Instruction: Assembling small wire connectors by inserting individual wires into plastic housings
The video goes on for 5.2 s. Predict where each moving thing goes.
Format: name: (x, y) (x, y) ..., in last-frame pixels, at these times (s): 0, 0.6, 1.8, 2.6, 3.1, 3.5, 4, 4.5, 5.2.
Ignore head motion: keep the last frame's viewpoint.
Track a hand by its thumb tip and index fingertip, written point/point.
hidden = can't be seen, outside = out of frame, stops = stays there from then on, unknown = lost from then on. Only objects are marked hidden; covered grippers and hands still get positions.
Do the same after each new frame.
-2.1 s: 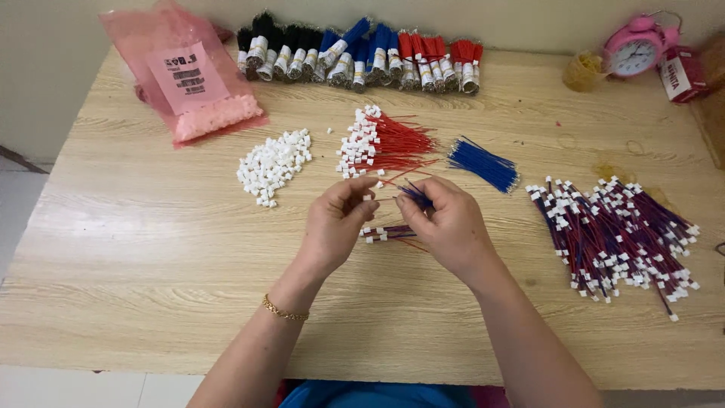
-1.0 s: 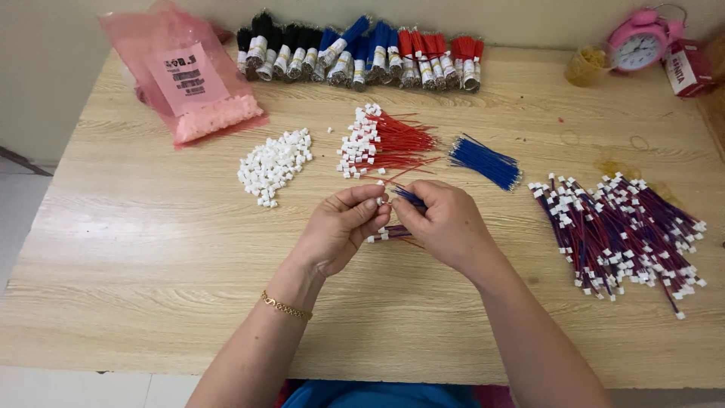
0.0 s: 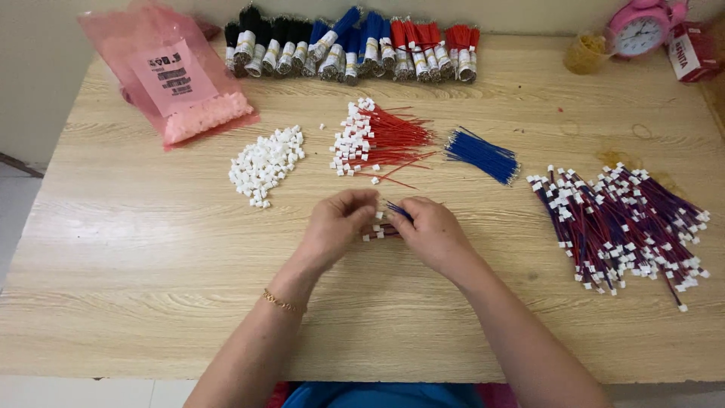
small bunch of blue wires: (400, 211) (424, 175) (414, 194) (408, 196) (403, 205) (413, 191) (406, 192) (398, 198) (411, 194)
red wire with white connector: (402, 167) (396, 175) (388, 202) (388, 206) (389, 215) hidden hidden hidden hidden
red wire with white connector: (385, 178) (385, 178) (385, 178) (385, 178) (385, 178) (386, 178) (385, 180) (385, 204) (389, 200)
left hand: (376, 211)/(378, 198) (380, 183)/(375, 176) (378, 198)/(384, 190) (379, 200)/(386, 192) (377, 209)/(383, 198) (357, 182)/(358, 173) (359, 183)/(359, 178) (384, 197)/(385, 196) (378, 190)/(384, 186)
right hand: (392, 215)/(396, 220) (419, 181)/(418, 180) (399, 201)/(400, 196) (394, 205)/(400, 203) (392, 213)/(395, 212) (408, 198)/(409, 203) (397, 194)/(398, 197) (393, 204)/(392, 202) (397, 200)/(398, 199)

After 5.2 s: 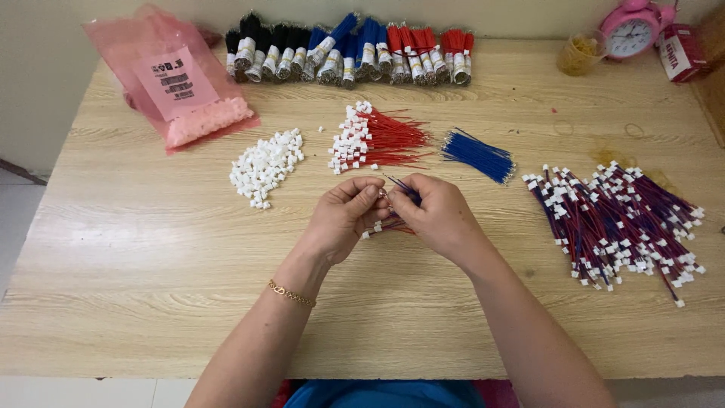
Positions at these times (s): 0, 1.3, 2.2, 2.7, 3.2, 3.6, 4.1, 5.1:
small bunch of blue wires: (408, 190) (405, 181) (392, 187) (407, 177) (404, 186) (405, 189) (407, 187) (391, 197)
red wire with white connector: (401, 167) (398, 163) (387, 196) (388, 194) (384, 193) (385, 195) (389, 197) hidden
left hand: (375, 188)/(382, 184) (377, 174)/(373, 167) (385, 191)/(386, 185) (381, 193)/(387, 194) (374, 190)/(381, 184) (372, 189)/(382, 182) (377, 191)/(387, 184) (354, 167)/(351, 156)

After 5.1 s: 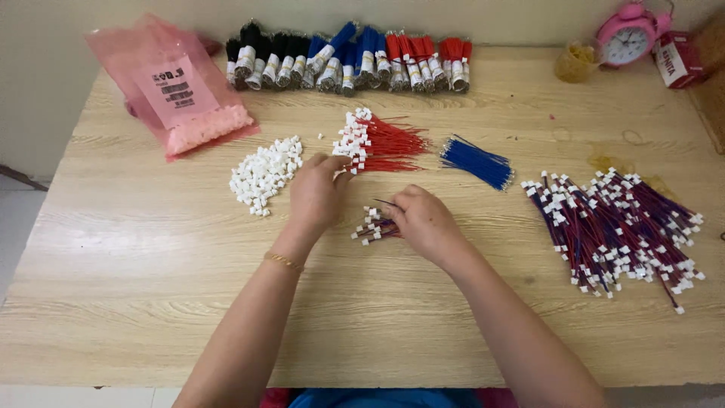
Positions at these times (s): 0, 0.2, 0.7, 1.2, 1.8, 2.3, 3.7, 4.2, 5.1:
small bunch of blue wires: (390, 204) (399, 190) (402, 192) (408, 192) (405, 196) (409, 192) (399, 197) (401, 200) hidden
red wire with white connector: hidden hidden (390, 177) (384, 180) (384, 180) (377, 180) (383, 196) (385, 200) (408, 214)
left hand: (353, 174)/(350, 163) (360, 175)/(361, 162) (366, 171)/(360, 166) (364, 173)/(354, 166) (366, 173)/(366, 174) (358, 180)/(363, 172) (371, 195)/(376, 185) (374, 199)/(379, 188) (383, 222)/(384, 213)
right hand: (388, 212)/(392, 215) (394, 196)/(394, 199) (391, 192)/(391, 194) (399, 193)/(394, 192) (396, 199)/(392, 193) (396, 190)/(393, 188) (393, 198)/(400, 204) (392, 197)/(394, 199) (450, 170)/(456, 161)

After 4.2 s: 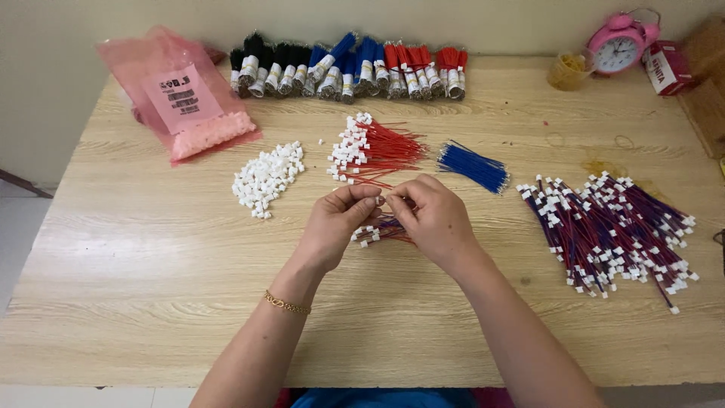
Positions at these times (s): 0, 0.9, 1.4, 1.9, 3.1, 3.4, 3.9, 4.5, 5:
small bunch of blue wires: hidden hidden hidden (437, 157) (396, 194) (409, 195) (407, 197) stops
red wire with white connector: (384, 202) (406, 216) (405, 215) (405, 215) hidden hidden hidden hidden hidden
red wire with white connector: hidden (365, 181) (365, 181) (365, 182) (382, 198) stops
left hand: (373, 200)/(378, 190) (382, 223)/(382, 215) (358, 205)/(358, 191) (334, 185)/(338, 177) (376, 193)/(379, 188) (378, 201)/(383, 200) (367, 190)/(382, 186) (369, 192)/(383, 188) (373, 194)/(384, 190)
right hand: (390, 198)/(392, 199) (447, 173)/(453, 165) (456, 164)/(462, 168) (443, 157)/(443, 163) (392, 199)/(391, 195) (392, 200)/(391, 195) (393, 196)/(395, 194) stops

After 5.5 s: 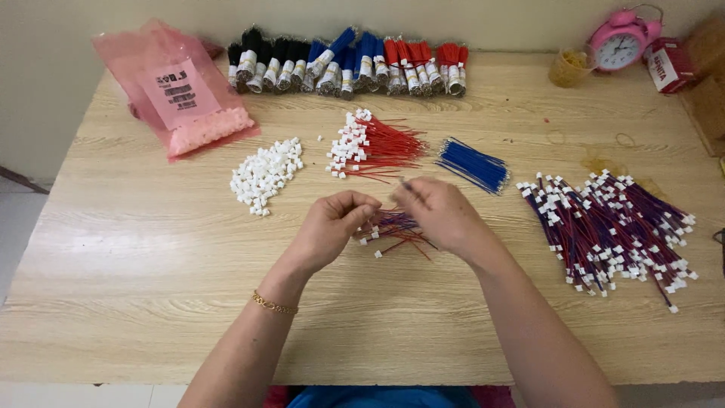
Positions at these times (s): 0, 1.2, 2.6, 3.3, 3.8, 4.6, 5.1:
small bunch of blue wires: (408, 187) (409, 189) (410, 193) (403, 202) (415, 175) (402, 192) (403, 197)
red wire with white connector: hidden (385, 199) (385, 200) (391, 212) hidden hidden hidden
red wire with white connector: hidden hidden (367, 177) (367, 177) (370, 174) (383, 194) (383, 197)
left hand: (372, 209)/(377, 206) (372, 200)/(376, 194) (375, 200)/(377, 192) (359, 201)/(364, 190) (346, 178)/(343, 174) (367, 187)/(374, 185) (367, 188)/(376, 188)
right hand: (399, 190)/(401, 206) (396, 194)/(398, 195) (393, 204)/(399, 204) (392, 214)/(397, 211) (408, 182)/(412, 178) (394, 192)/(395, 192) (391, 198)/(394, 201)

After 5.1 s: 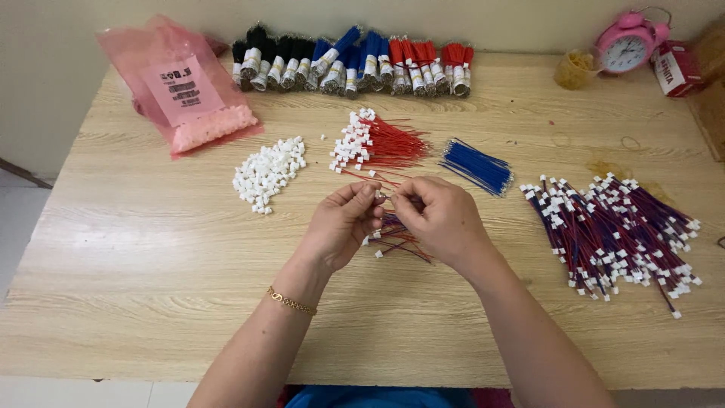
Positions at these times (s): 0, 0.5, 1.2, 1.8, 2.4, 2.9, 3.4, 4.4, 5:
small bunch of blue wires: hidden hidden hidden hidden (473, 142) (422, 162) (397, 194) (419, 201) (412, 201)
red wire with white connector: (385, 197) (388, 199) (389, 201) (400, 213) hidden hidden hidden hidden hidden
red wire with white connector: hidden hidden hidden (396, 175) (396, 183) (396, 183) (386, 203) stops
left hand: (369, 188)/(378, 188) (372, 189)/(380, 189) (380, 192)/(385, 192) (375, 203)/(372, 201) (378, 178)/(377, 178) (379, 180)/(377, 173) (379, 196)/(380, 194) (376, 208)/(377, 193) (375, 208)/(375, 190)
right hand: (393, 199)/(396, 202) (397, 197)/(401, 201) (395, 201)/(399, 203) (457, 172)/(470, 159) (482, 147)/(487, 149) (428, 169)/(425, 169) (399, 200)/(394, 196) (401, 205)/(400, 203) (399, 205)/(403, 205)

